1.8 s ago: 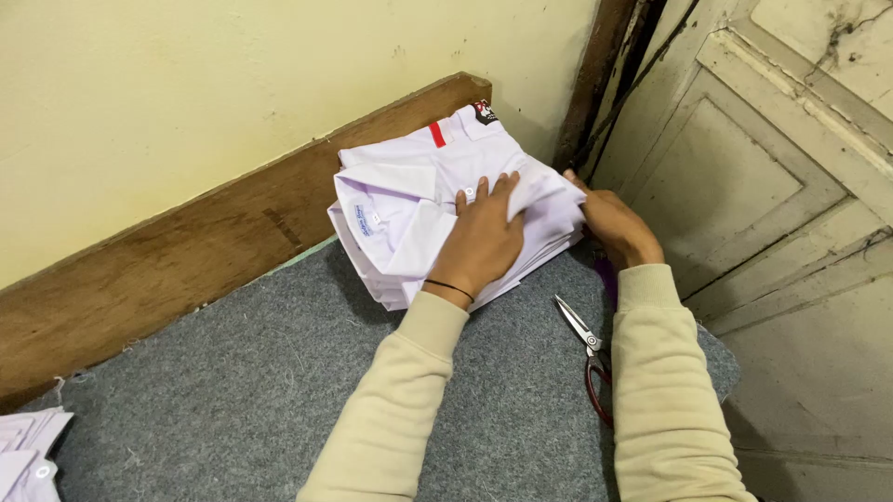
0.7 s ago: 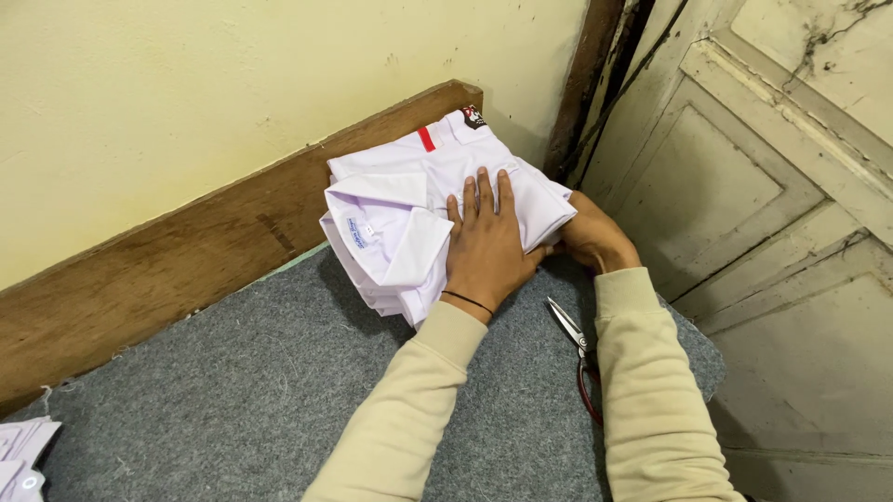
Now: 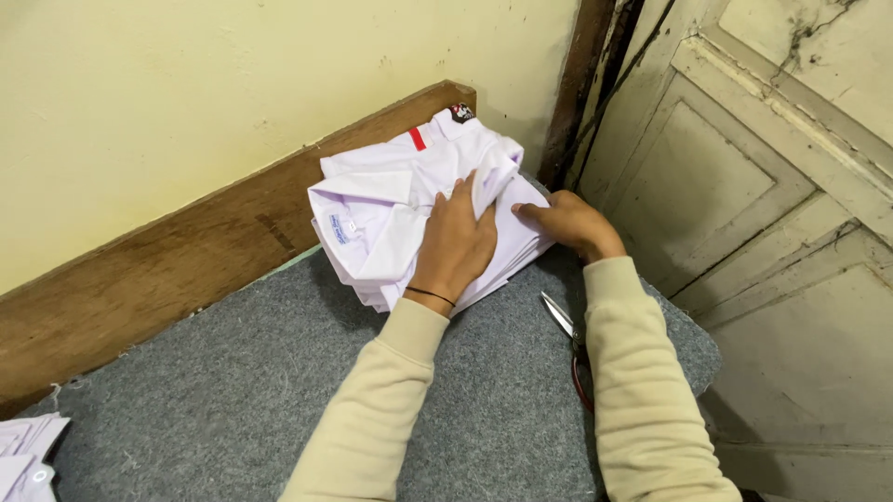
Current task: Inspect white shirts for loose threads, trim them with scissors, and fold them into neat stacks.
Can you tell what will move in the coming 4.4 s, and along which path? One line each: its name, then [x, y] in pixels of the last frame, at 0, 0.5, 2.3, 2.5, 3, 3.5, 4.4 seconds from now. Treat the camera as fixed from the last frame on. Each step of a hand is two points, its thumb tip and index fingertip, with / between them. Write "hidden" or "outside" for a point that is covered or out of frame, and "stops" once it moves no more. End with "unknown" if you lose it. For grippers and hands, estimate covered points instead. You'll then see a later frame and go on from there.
stack of folded white shirts: [421, 198] [385, 193] [467, 213] [467, 213] [467, 213] [455, 234] [452, 237]
stack of folded white shirts: [500, 251] [467, 239] hidden hidden hidden hidden [607, 369]
left hand: [490, 205]/[473, 173] [438, 173]/[433, 168] [530, 226]/[517, 189] [542, 241]/[520, 199] [473, 187]/[450, 152] [408, 242]/[355, 224] [395, 251]/[381, 227]
right hand: [521, 210]/[533, 219] [514, 197]/[507, 196] unknown

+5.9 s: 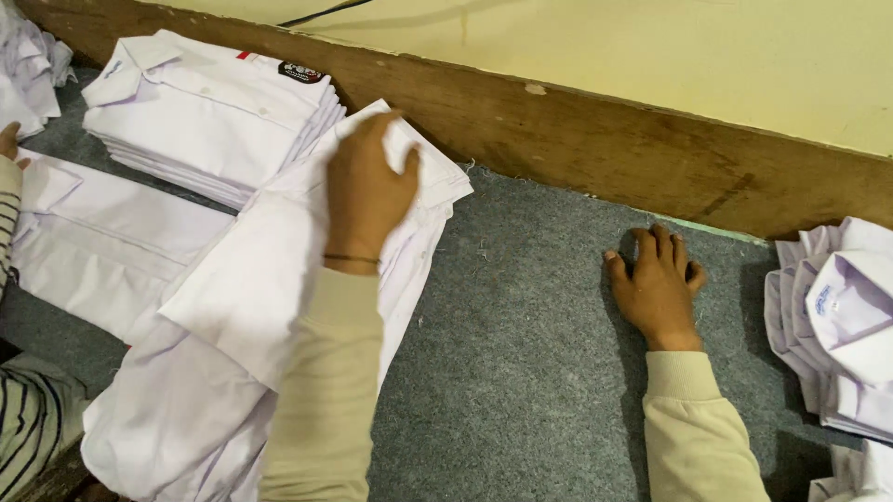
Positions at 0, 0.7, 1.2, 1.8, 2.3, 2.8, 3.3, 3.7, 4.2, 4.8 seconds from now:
unfolded white shirt with badge: [286, 286] [350, 254] [625, 492] [599, 417] [588, 421] [613, 407] [580, 382] [580, 379] [577, 381] [584, 378]
left hand: [414, 158]/[403, 121] [353, 194]/[368, 181] [434, 459]/[465, 436] outside [632, 380]/[633, 326] [626, 315]/[629, 303] [494, 240]/[501, 237] [505, 240]/[508, 237] [505, 243]/[499, 230] [517, 242]/[517, 227]
right hand: [610, 253]/[634, 233] [534, 276]/[592, 197] [841, 434]/[784, 418] [606, 281]/[648, 229] [697, 263]/[686, 275] [698, 324]/[698, 301] [753, 336]/[774, 320] [738, 334]/[759, 314] [730, 331]/[743, 316] [730, 330]/[746, 312]

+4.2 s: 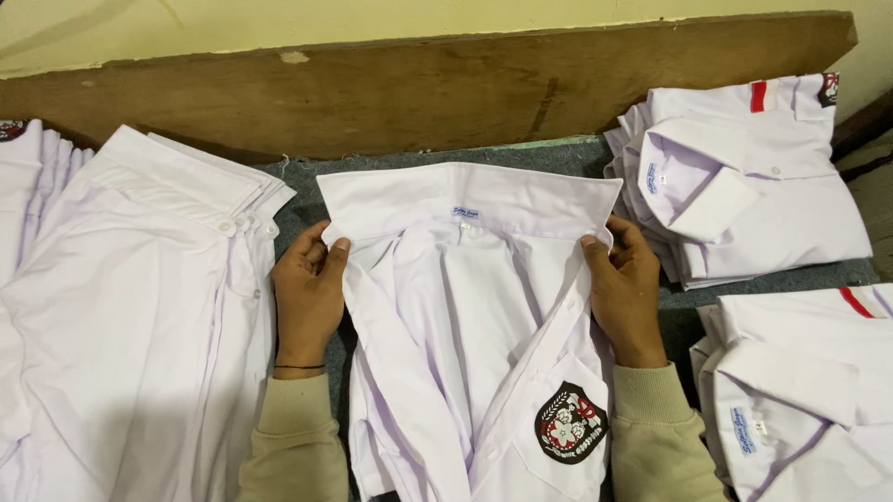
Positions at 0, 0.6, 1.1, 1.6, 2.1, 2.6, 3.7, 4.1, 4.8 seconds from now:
stack of folded white shirts: [823, 404] [823, 404] [823, 404] [823, 404] [823, 404] [823, 404] [852, 422] [846, 423] outside
left hand: [343, 239]/[335, 226] [348, 238]/[345, 219] [435, 278]/[435, 263] [432, 282]/[433, 267] [362, 255]/[345, 226] [366, 253]/[334, 217] [780, 434]/[784, 419] [796, 443]/[793, 413] [825, 453]/[817, 408]
right hand: [584, 237]/[592, 217] [583, 239]/[591, 215] [556, 255]/[568, 217] [549, 260]/[564, 219] [550, 260]/[567, 218] [549, 263]/[569, 217] outside outside outside

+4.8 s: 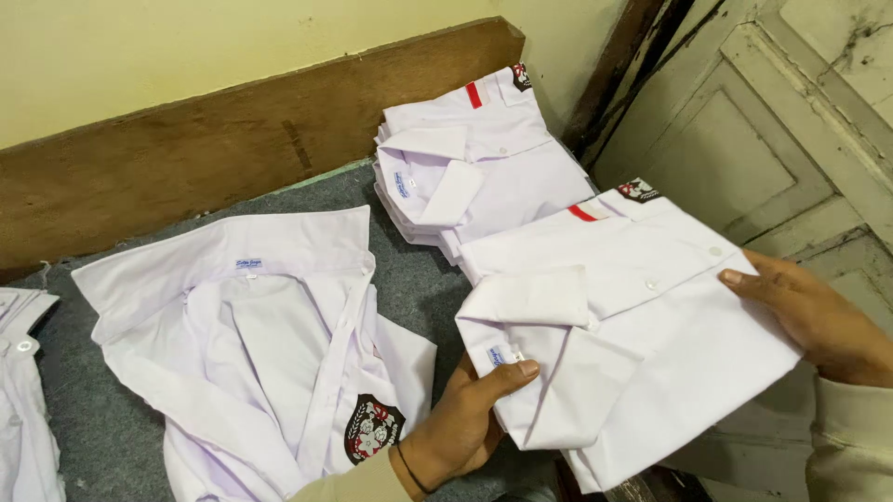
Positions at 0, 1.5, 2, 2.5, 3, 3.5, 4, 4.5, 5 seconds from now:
stack of folded white shirts: [625, 328] [465, 140] stops
unfolded white shirt with badge: [265, 363] [265, 363] [265, 363] [265, 363] [271, 386] [293, 428] [454, 462] outside [334, 492]
left hand: [535, 367]/[540, 332] [244, 205]/[197, 148] [24, 335]/outside [15, 337]/[15, 313] [147, 314]/[148, 338] [181, 354]/[191, 322] outside outside [57, 454]/outside
right hand: [722, 275]/[694, 274] [575, 85]/[576, 73] [365, 117]/[383, 83] [398, 81]/[433, 73] [456, 108]/[475, 85] [336, 306]/[372, 230] [526, 413]/[495, 366] [537, 269]/[531, 257] [449, 247]/[447, 273]

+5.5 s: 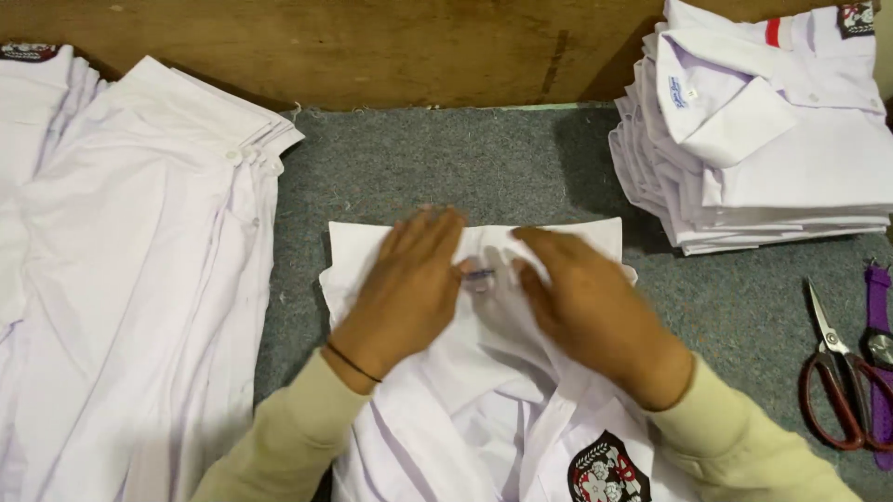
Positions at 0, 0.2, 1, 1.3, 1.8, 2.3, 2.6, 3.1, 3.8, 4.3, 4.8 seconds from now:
unfolded white shirt with badge: [486, 383] [479, 367] [486, 354] [483, 353] [489, 345] [503, 335] [494, 336] [497, 343] [497, 343] [497, 343] [493, 357]
red-handled scissors: [833, 343] [833, 343] [833, 343] [833, 343] [833, 343] [833, 343] [833, 343] [833, 343] [833, 343] [832, 355] [739, 388]
left hand: [454, 270]/[454, 220] [468, 281]/[462, 232] [339, 231]/[322, 229] [341, 247]/[330, 272] [400, 291]/[398, 232] [387, 253]/[399, 230] [383, 260]/[365, 230] [428, 283]/[420, 224] [426, 293]/[420, 238] [369, 247]/[363, 212] [363, 265]/[359, 256]
right hand: [522, 268]/[517, 234] [475, 294]/[475, 248] [620, 214]/[603, 215] [623, 241]/[617, 240] [592, 245]/[589, 230] [612, 235]/[601, 225] [578, 236]/[580, 199] [511, 292]/[505, 251] [800, 401]/[823, 359] [820, 406]/[848, 378] [691, 441]/[715, 368]

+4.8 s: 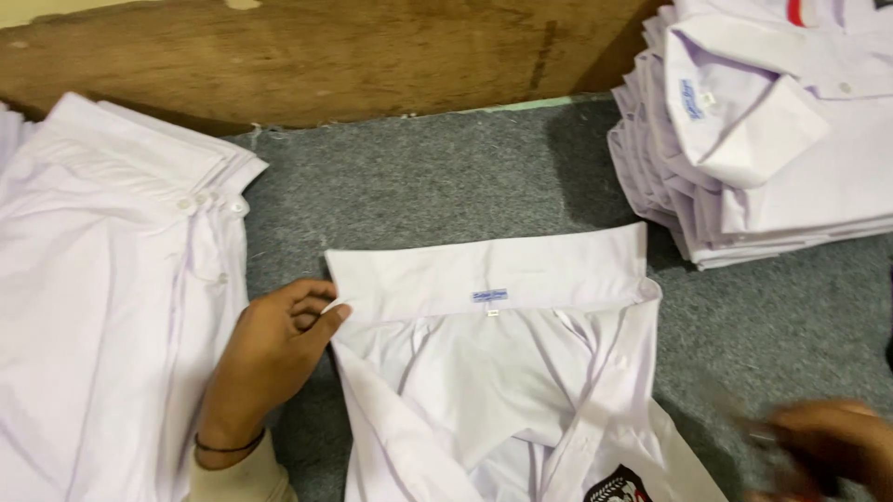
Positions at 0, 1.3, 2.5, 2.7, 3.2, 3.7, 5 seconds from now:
unfolded white shirt with badge: [495, 397] [490, 387] [500, 399] [500, 402] [500, 402] [499, 398] [520, 449]
red-handled scissors: [765, 432] [497, 257] [486, 267] [491, 265] [641, 370] [722, 383] outside
left hand: [348, 310]/[342, 297] [329, 306]/[312, 249] [418, 322]/[421, 286] [392, 309]/[409, 282] outside outside outside
right hand: [712, 484]/[737, 407] [494, 291]/[503, 246] [478, 296]/[493, 254] [480, 295]/[500, 261] [652, 404]/[650, 360] [736, 432]/[740, 373] outside

